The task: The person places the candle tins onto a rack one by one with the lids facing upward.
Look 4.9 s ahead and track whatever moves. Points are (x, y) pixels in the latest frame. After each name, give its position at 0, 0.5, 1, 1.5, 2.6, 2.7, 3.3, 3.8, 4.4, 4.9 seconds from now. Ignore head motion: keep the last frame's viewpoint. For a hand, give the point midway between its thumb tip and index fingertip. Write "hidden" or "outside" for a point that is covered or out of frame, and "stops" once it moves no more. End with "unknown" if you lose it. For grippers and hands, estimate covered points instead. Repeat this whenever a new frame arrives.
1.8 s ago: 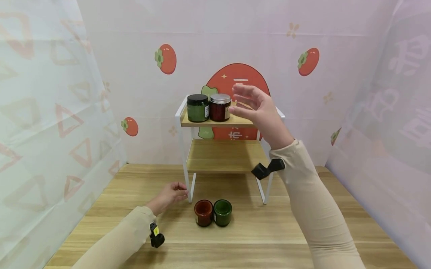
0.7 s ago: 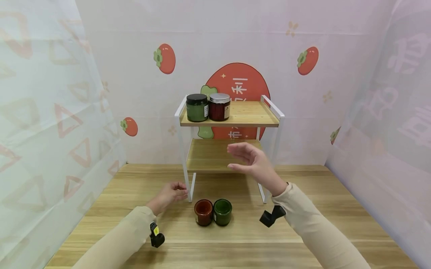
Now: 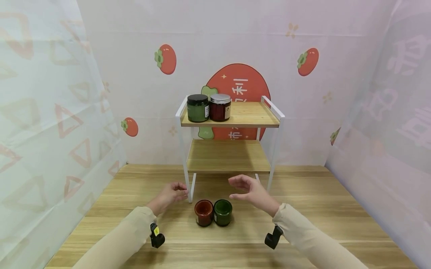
green candle jar with black lid: (223, 212) (223, 212) (223, 212) (223, 212) (223, 213) (223, 213) (223, 213) (224, 212) (228, 201) (231, 187)
right hand: (229, 190) (227, 200) (226, 207) (224, 211) (223, 216) (222, 216) (222, 216) (222, 216) (228, 203) (230, 187)

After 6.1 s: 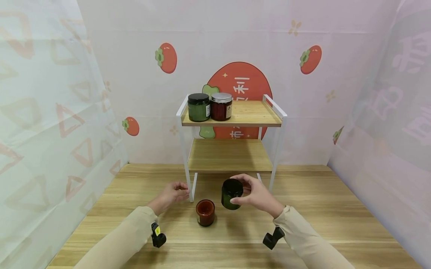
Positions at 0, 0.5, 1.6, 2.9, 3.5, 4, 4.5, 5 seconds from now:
green candle jar with black lid: (232, 194) (237, 185) (247, 129) (247, 101) (243, 105) stops
right hand: (230, 192) (235, 182) (249, 121) (247, 93) (242, 97) stops

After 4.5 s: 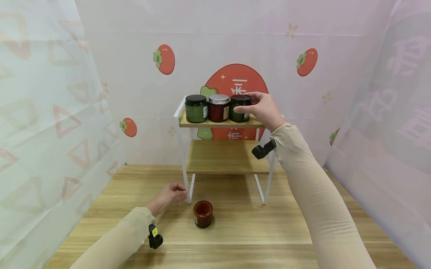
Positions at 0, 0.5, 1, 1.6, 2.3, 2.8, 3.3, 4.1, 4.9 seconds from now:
right hand: (239, 100) (239, 101) (240, 101) (241, 100) (245, 94) (246, 94) (226, 128) (211, 179) (207, 198)

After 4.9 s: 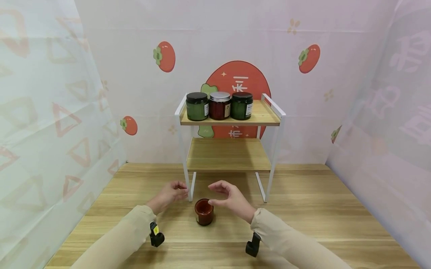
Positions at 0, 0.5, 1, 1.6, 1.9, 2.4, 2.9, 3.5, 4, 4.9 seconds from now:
amber candle jar with black lid: (204, 211) (204, 211) (204, 211) (204, 212) (205, 211) (205, 211) (205, 212) (207, 208) (215, 189) (219, 196)
right hand: (208, 196) (207, 203) (206, 210) (205, 213) (204, 215) (204, 216) (204, 216) (204, 210) (213, 191) (217, 194)

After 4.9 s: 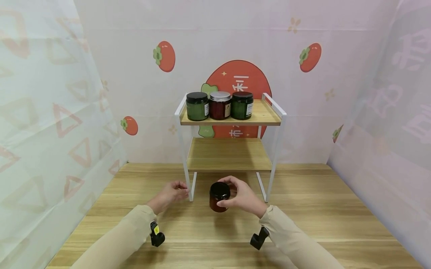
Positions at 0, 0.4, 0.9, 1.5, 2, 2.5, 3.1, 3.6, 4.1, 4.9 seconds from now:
amber candle jar with black lid: (220, 197) (221, 194) (225, 190) (232, 181) (233, 173) (242, 161) (260, 139) (273, 106) (271, 92) (269, 93)
right hand: (218, 194) (219, 192) (223, 187) (230, 177) (232, 169) (243, 157) (261, 132) (273, 99) (272, 85) (270, 86)

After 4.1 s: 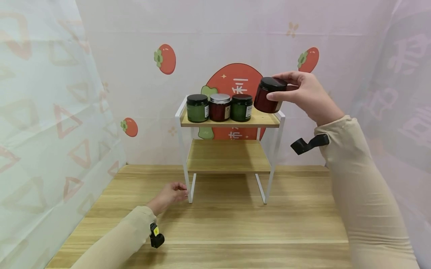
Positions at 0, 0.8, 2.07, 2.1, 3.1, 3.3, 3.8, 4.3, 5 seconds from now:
amber candle jar with black lid: (270, 95) (268, 96) (264, 104) (264, 104) (263, 107) stops
right hand: (271, 88) (269, 89) (264, 97) (264, 97) (263, 100) (263, 100) (262, 100) (262, 99) (264, 94)

